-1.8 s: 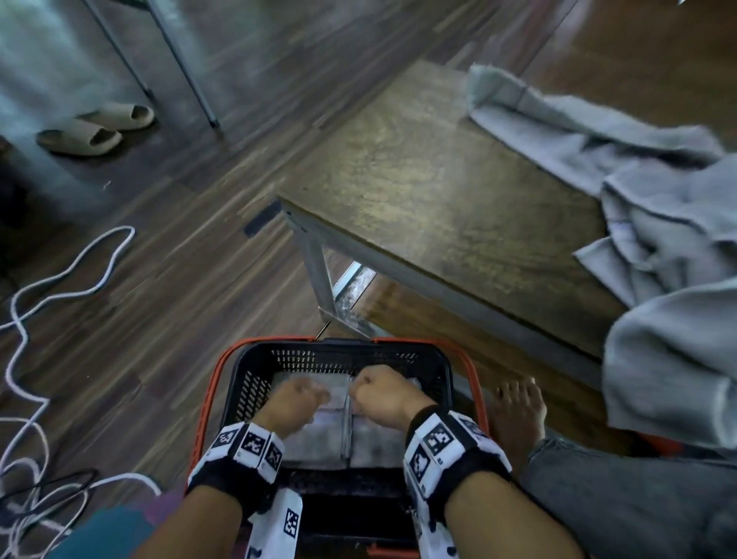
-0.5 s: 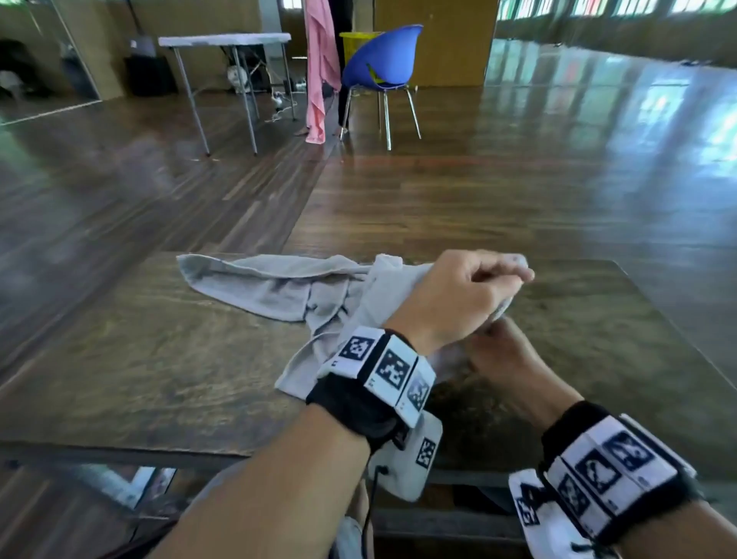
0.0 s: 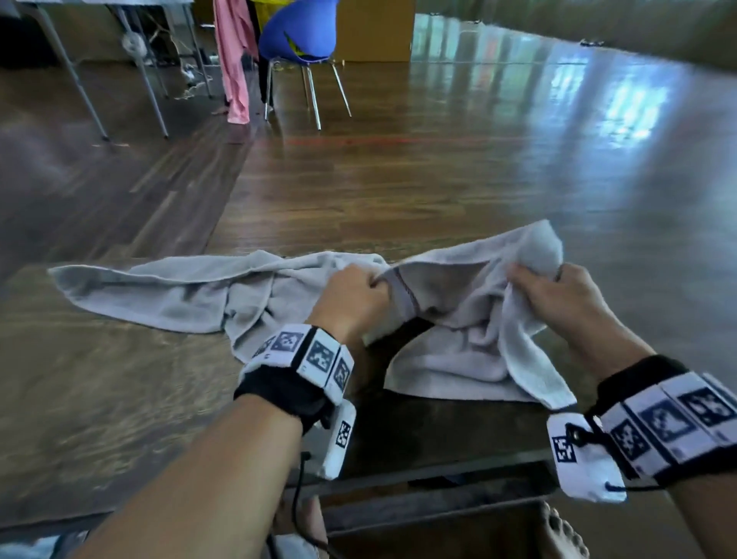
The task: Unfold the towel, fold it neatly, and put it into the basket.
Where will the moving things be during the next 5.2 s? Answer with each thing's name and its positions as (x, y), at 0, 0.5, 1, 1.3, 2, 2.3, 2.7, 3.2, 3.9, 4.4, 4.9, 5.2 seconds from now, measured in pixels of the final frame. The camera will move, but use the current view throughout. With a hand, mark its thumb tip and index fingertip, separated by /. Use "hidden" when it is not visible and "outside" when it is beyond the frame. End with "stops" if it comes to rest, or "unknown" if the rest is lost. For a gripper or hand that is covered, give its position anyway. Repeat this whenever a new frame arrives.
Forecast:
grey towel with checkered stripe: (472, 317) (501, 353) (525, 352) (513, 329) (483, 359) (487, 376) (483, 277) (471, 235) (466, 277) (506, 320) (484, 341) (480, 337)
left hand: (380, 283)/(372, 301) (527, 301)/(520, 286) (532, 292)/(513, 306) (468, 266)/(436, 290) (439, 317)/(421, 333) (465, 357)/(443, 368) (459, 256)/(450, 277) (392, 220)/(407, 214) (409, 292)/(388, 311) (409, 309)/(376, 328) (396, 297)/(373, 322) (399, 313)/(377, 333)
right hand: (511, 265)/(514, 284) (530, 300)/(528, 292) (561, 285)/(552, 279) (638, 278)/(617, 268) (554, 314)/(560, 330) (506, 349)/(502, 350) (494, 248)/(502, 258) (556, 207)/(553, 206) (560, 306)/(552, 308) (632, 341)/(630, 358) (597, 318)/(602, 336) (565, 338)/(572, 354)

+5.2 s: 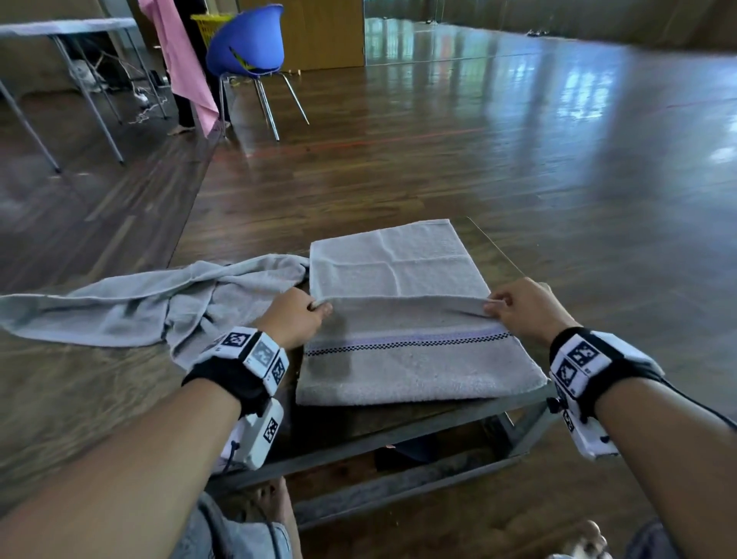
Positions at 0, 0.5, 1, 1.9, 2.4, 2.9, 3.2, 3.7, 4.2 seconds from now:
grey towel with checkered stripe: (409, 317) (408, 356) (407, 330) (407, 346) (419, 345) (434, 349) (435, 344) stops
left hand: (329, 304)/(305, 323) (330, 337)/(315, 349) (332, 296)/(307, 313) (329, 277)/(326, 267) (432, 266)/(430, 246) (459, 285)/(442, 292) (447, 264)/(447, 264) (456, 254)/(452, 256) (458, 261)/(451, 263)
right hand: (485, 308)/(490, 322) (509, 340)/(519, 356) (486, 307)/(490, 320) (474, 289)/(478, 276) (425, 257)/(430, 259) (478, 276)/(460, 263) (462, 270)/(471, 255) (462, 266)/(457, 257) (453, 258)/(454, 260)

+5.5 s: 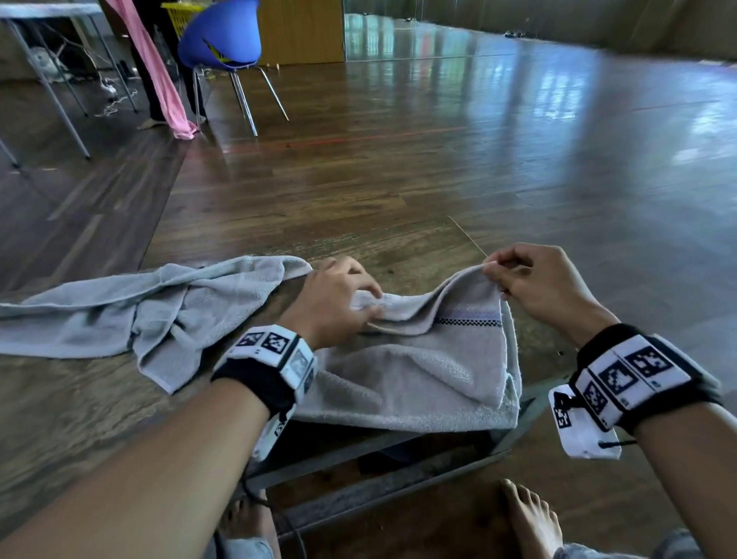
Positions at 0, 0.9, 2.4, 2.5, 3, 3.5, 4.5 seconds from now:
grey towel with checkered stripe: (415, 360) (435, 364) (413, 345) (411, 345) (410, 349) (411, 359) (415, 360)
left hand: (382, 305)/(381, 297) (460, 289)/(449, 282) (321, 276)/(326, 270) (319, 273)/(326, 268) (339, 273)/(337, 267) (340, 301)/(327, 295) (353, 313)/(351, 313)
right hand: (485, 268)/(485, 268) (464, 269)/(466, 269) (522, 261)/(524, 262) (521, 261)/(523, 262) (522, 279)/(523, 279) (509, 297)/(512, 304) (512, 300)/(515, 308)

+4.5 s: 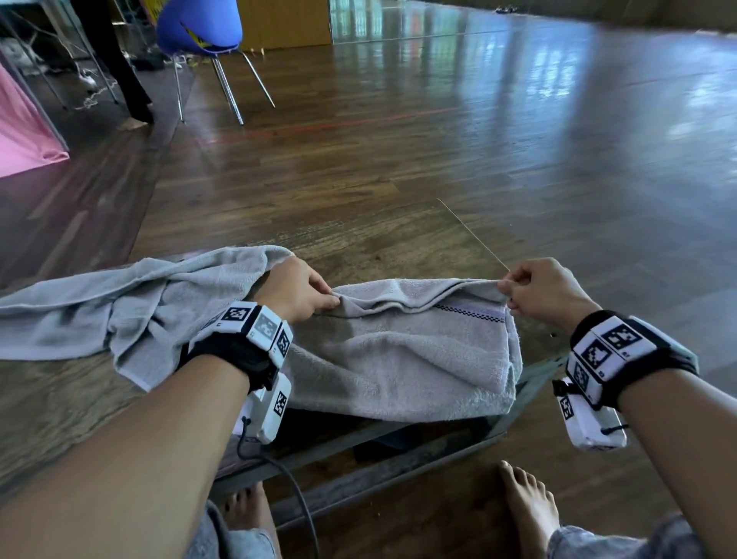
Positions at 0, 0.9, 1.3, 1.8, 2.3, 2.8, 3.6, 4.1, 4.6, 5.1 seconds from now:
grey towel with checkered stripe: (403, 348) (407, 354) (400, 341) (397, 170) (398, 192) (394, 158) (389, 322) (387, 322) (380, 276) (370, 282)
left hand: (337, 302)/(335, 303) (349, 323)/(344, 321) (324, 252)/(317, 249) (246, 51)/(215, 55) (210, 25)/(204, 23) (202, 101)/(213, 94) (281, 291)/(280, 296) (293, 289)/(289, 290) (279, 242)/(286, 236) (255, 313)/(264, 311)
right hand: (502, 283)/(505, 291) (499, 289)/(501, 297) (511, 263)/(511, 270) (577, 72)/(576, 73) (578, 42)/(588, 37) (571, 117)/(581, 109) (481, 272)/(485, 275) (464, 280)/(469, 283) (475, 231)/(472, 226) (471, 307)/(480, 303)

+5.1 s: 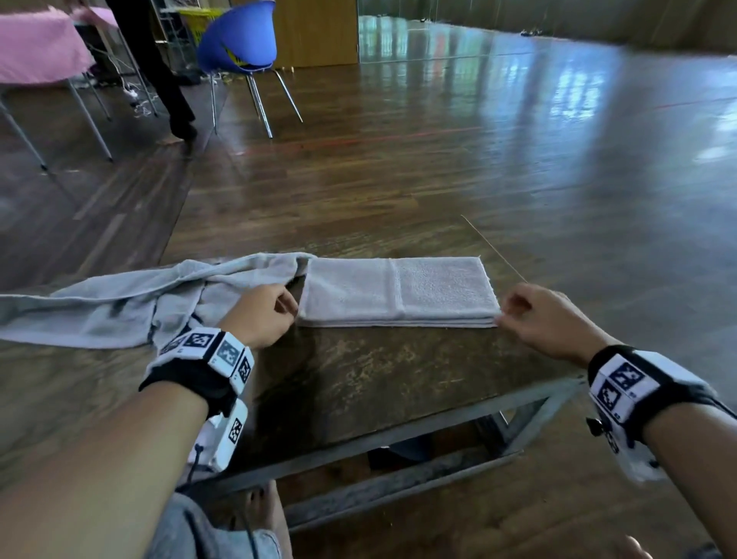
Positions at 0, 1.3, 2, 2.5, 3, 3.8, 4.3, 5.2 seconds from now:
grey towel with checkered stripe: (397, 292) (402, 314) (409, 337) (410, 338) (407, 339) (408, 324) (415, 318) (390, 367)
left hand: (288, 315)/(296, 314) (339, 323)/(356, 335) (402, 349)/(394, 307) (383, 370)/(359, 298) (378, 371)/(348, 296) (353, 322)/(349, 317) (355, 371)/(381, 353) (343, 346)/(340, 357)
right hand: (495, 320)/(504, 317) (468, 329)/(453, 340) (395, 338)/(402, 301) (414, 342)/(435, 299) (439, 332)/(484, 296) (429, 354)/(436, 316) (448, 414)/(428, 357) (433, 341)/(444, 359)

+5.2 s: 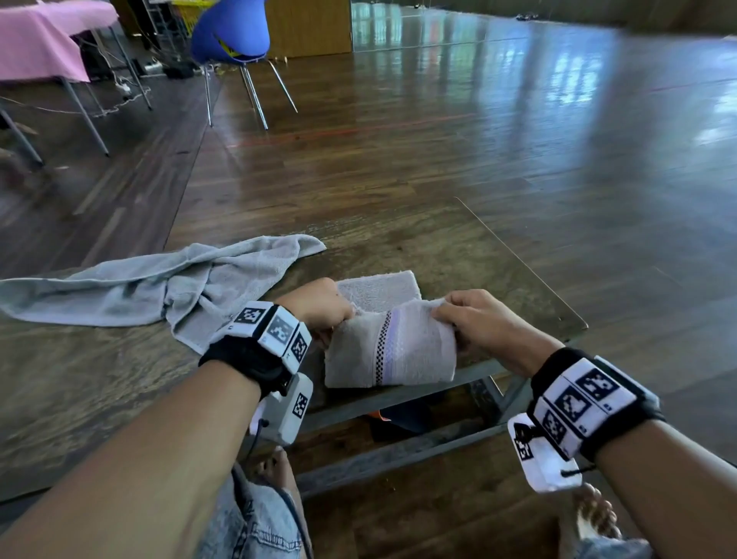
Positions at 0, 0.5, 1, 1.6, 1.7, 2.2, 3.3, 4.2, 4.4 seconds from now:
grey towel with checkered stripe: (389, 334) (379, 321) (379, 317) (385, 317) (385, 319) (374, 323) (376, 330) (373, 318) (352, 273)
left hand: (345, 317)/(343, 327) (328, 286)/(317, 295) (332, 278)/(323, 285) (356, 272)/(347, 271) (368, 289)/(356, 284) (385, 321)/(364, 288) (384, 319)/(353, 288) (355, 289)/(339, 296) (347, 237)/(343, 239)
right hand: (429, 308)/(439, 324) (395, 273)/(407, 276) (399, 266)/(407, 268) (430, 283)/(441, 299) (430, 294)/(442, 312) (395, 300)/(391, 295) (394, 308)/(410, 282) (397, 306)/(416, 291) (383, 254)/(386, 281)

